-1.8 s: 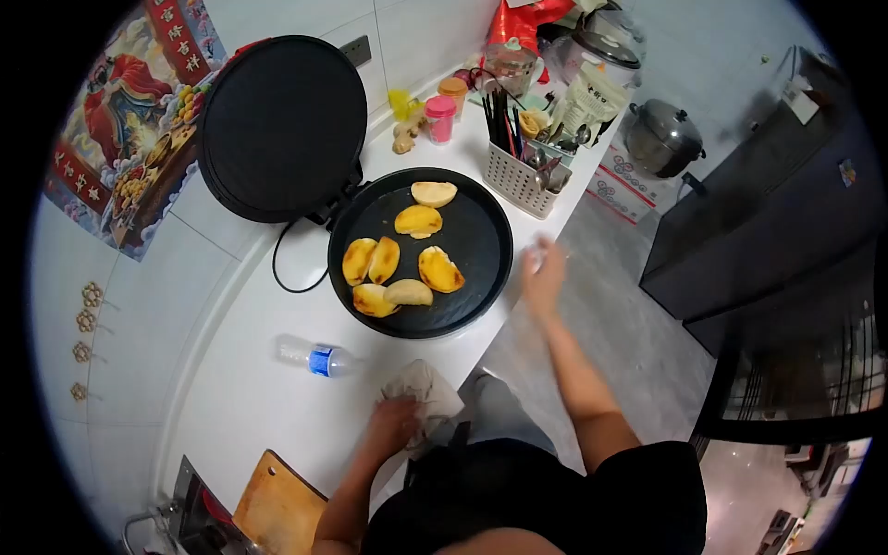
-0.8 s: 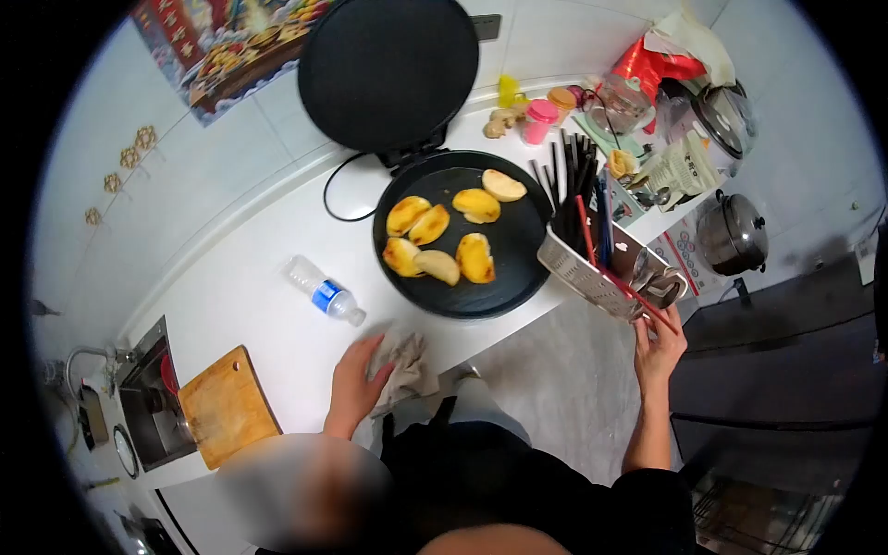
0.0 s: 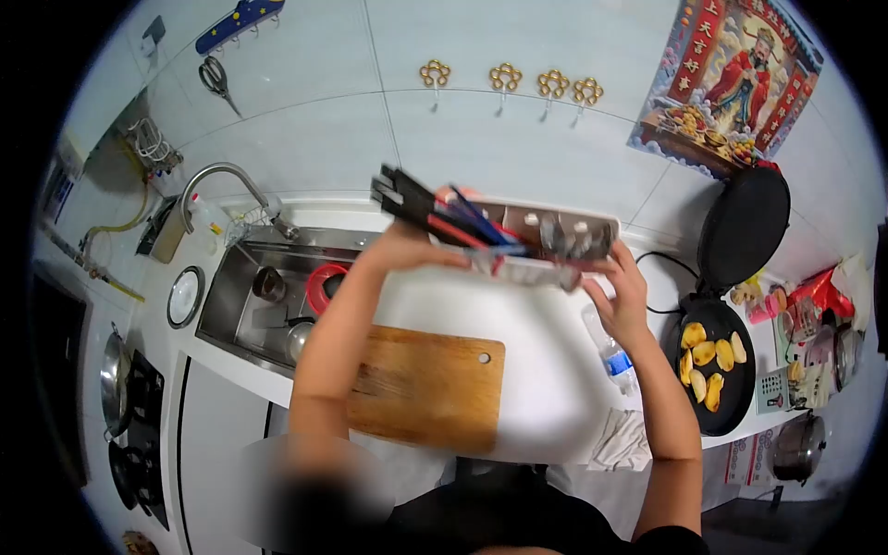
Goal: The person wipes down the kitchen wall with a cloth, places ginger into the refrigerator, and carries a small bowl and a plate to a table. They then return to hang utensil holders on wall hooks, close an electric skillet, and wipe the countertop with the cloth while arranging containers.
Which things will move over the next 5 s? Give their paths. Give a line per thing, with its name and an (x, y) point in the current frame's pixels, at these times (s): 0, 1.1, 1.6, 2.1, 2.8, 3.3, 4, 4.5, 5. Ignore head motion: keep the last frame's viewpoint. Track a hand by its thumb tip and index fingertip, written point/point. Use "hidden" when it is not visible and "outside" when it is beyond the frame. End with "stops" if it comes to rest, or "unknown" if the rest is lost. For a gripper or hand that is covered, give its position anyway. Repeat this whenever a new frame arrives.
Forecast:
beige perforated chopstick holder: (524, 247) (470, 129) stops
mint green utensil holder: (772, 390) (772, 390) (772, 390) (772, 390) (772, 390) (772, 390) (766, 399) (730, 365) (640, 347)
left hand: (465, 267)/(476, 201) (425, 111)/(427, 88) (430, 101)/(429, 82) (431, 117)/(420, 92) (419, 209)/(418, 210) (502, 330)/(496, 331) (667, 389)/(668, 374) (743, 390)/(749, 318) (632, 304)/(649, 278)
right hand: (581, 282)/(592, 269) (508, 128)/(528, 93) (509, 130)/(529, 98) (507, 138)/(530, 103) (627, 340)/(626, 337) (770, 418)/(781, 418) (788, 409)/(791, 409) (780, 385)/(786, 376) (713, 350)/(723, 305)

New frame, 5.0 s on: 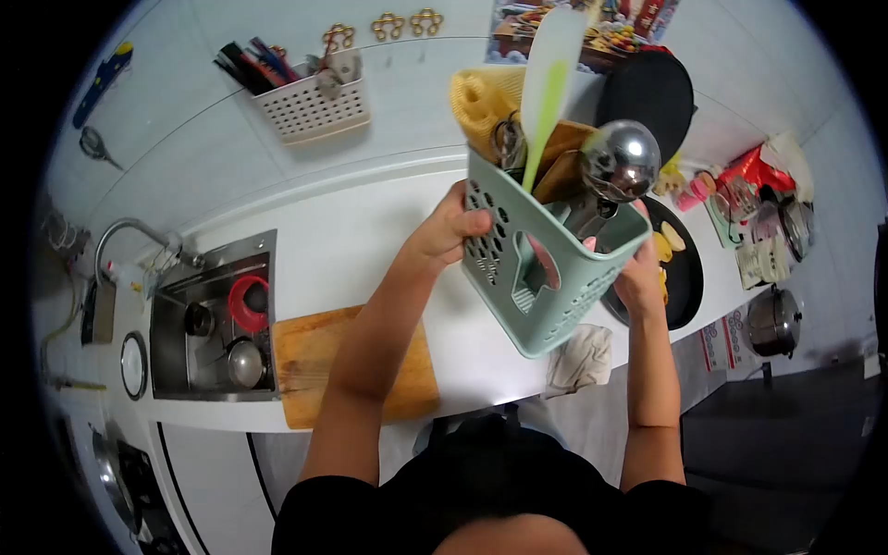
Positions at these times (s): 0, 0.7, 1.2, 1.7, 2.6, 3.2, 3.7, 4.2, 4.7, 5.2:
mint green utensil holder: (544, 261) (461, 169) (430, 118) (437, 149) (423, 85) (419, 85) (416, 91) stops
left hand: (483, 218)/(511, 185) (381, 113)/(418, 108) (434, 136)/(411, 102) (385, 127)/(358, 98) (400, 60)/(383, 42) (392, 53)/(379, 44) (398, 66)/(379, 50) (393, 62)/(371, 54) (396, 73)/(366, 55) (411, 129)/(397, 92)
right hand: (615, 243)/(618, 191) (469, 171)/(498, 127) (437, 134)/(456, 108) (458, 142)/(460, 103) (443, 47)/(440, 34) (435, 45)/(440, 31) (436, 65)/(447, 39) (435, 55)/(448, 41) (415, 78)/(450, 53) (417, 85)/(450, 56)

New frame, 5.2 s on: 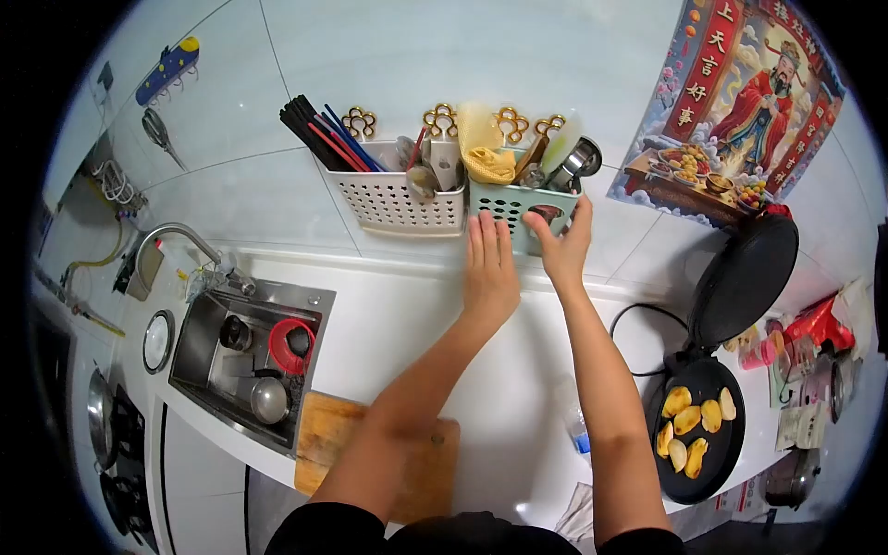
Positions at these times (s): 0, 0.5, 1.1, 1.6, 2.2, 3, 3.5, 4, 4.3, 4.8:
off-white cleaning cloth: (577, 515) (577, 515) (602, 510) (604, 485) (525, 412) (564, 323) (591, 329) (506, 320) (499, 400) (623, 505)
clear plastic bottle with blue label: (576, 423) (576, 423) (576, 423) (549, 419) (425, 494) (431, 473) (390, 491) (347, 489) (362, 494) (407, 519)
left hand: (505, 265)/(501, 220) (422, 386)/(429, 363) (530, 468)/(554, 451) (552, 444)/(560, 417) (459, 510)/(425, 483) (465, 487)/(437, 450) (423, 504)/(387, 467) (376, 507)/(345, 473) (398, 513)/(371, 483) (444, 540)/(419, 518)
right hand: (525, 217)/(571, 186) (649, 355)/(663, 331) (576, 506)/(608, 496) (577, 481)/(603, 458) (495, 417)/(500, 391) (546, 305)/(558, 296) (577, 318)/(587, 303) (491, 304)/(494, 291) (474, 410)/(468, 388) (608, 505)/(614, 488)

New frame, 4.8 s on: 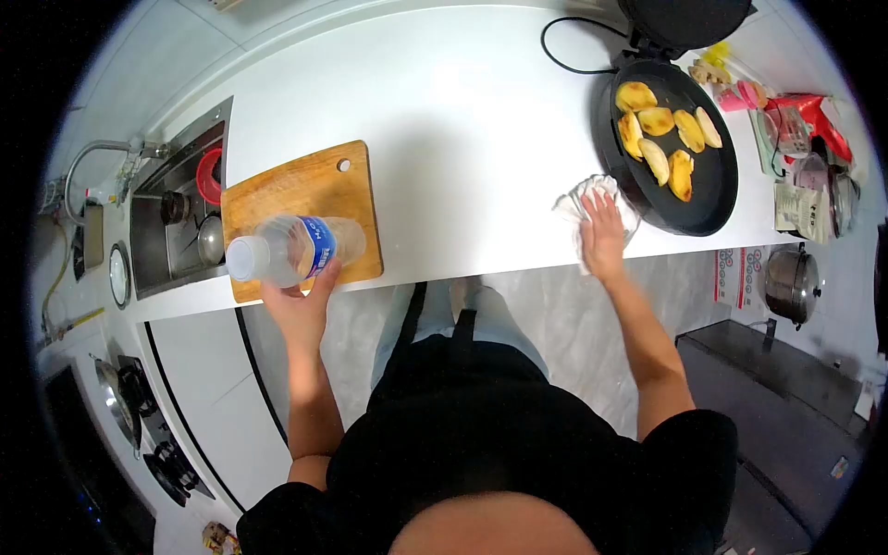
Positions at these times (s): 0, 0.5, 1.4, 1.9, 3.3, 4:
off-white cleaning cloth: (597, 215) (457, 255) (588, 233) (592, 220) (635, 225) (620, 233)
clear plastic bottle with blue label: (294, 250) (350, 172) (491, 96) stops
wooden cutting board: (302, 221) (302, 221) (302, 221) (295, 226) (389, 178) (389, 178)
black electric skillet with hinged lid: (667, 147) (667, 147) (667, 147) (667, 147) (667, 147) (685, 146)
left hand: (333, 261)/(294, 233) (385, 188)/(348, 163) (453, 101)/(453, 56) (230, 216)/(227, 230) outside unknown
right hand: (580, 223)/(580, 197) (452, 280)/(426, 268) (570, 227)/(576, 197) (355, 226)/(361, 187) (610, 253)/(611, 225) (697, 245)/(696, 225)

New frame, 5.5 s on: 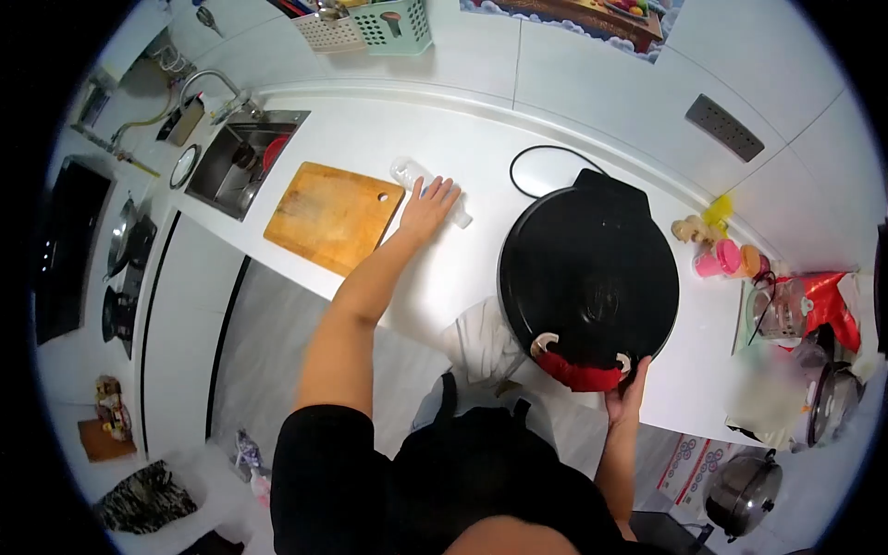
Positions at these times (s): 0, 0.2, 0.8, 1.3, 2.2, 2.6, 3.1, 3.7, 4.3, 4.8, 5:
off-white cleaning cloth: (484, 341) (484, 341) (484, 341) (493, 333) (587, 264) (508, 330) (680, 372) (577, 228) (562, 168) (620, 186) (541, 128)
clear plastic bottle with blue label: (430, 191) (434, 173) (309, 207) (313, 207) (324, 206) stops
black electric skillet with hinged lid: (588, 284) (582, 269) (476, 181) (456, 175) stops
black power cord with plug: (516, 160) (516, 160) (516, 160) (516, 160) (516, 160) (516, 160) (574, 209) (514, 227) (503, 231) (513, 228) (514, 228)
left hand: (440, 209)/(456, 191) (438, 193)/(454, 165) (325, 222)/(319, 185) (332, 219)/(332, 189) (325, 281)/(318, 245) (518, 289)/(537, 261) (628, 271)/(638, 266) (520, 294)/(532, 287) (513, 297)/(521, 287) stops
right hand: (648, 358)/(627, 345) (635, 335)/(622, 330) (510, 225)/(541, 241) (475, 338)/(493, 305) (557, 251)/(579, 232) (480, 343)/(489, 315) (679, 355)/(696, 346) (572, 236)/(571, 213) (555, 163)/(553, 146) (618, 166)/(628, 158) (535, 128)/(532, 112)

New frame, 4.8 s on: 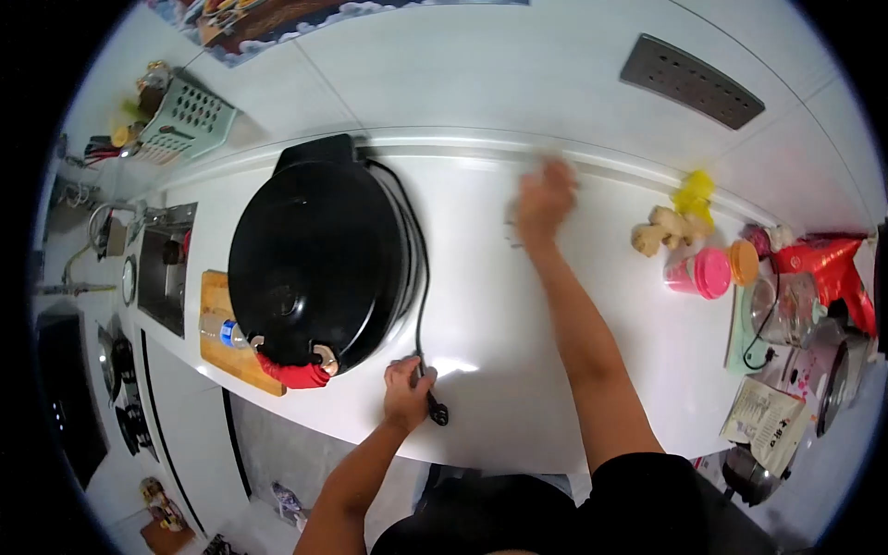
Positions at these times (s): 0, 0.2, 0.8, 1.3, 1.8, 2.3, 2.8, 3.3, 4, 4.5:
off-white cleaning cloth: (541, 197) (411, 149) (620, 183) (606, 193) (474, 172) (466, 172) (599, 270) (594, 236) (548, 242) (616, 99)
black power cord with plug: (427, 271) (427, 269) (429, 272) (431, 282) (426, 266) (428, 263) (426, 289) (426, 287) (429, 287) (419, 286)
right hand: (526, 178)/(540, 159) (395, 161)/(384, 141) (591, 179)/(596, 162) (605, 183)/(608, 164) (457, 170)/(446, 156) (437, 177)/(429, 163) (607, 250)/(605, 224) (566, 227)/(587, 204) (524, 263)/(515, 244) (635, 156)/(604, 116)

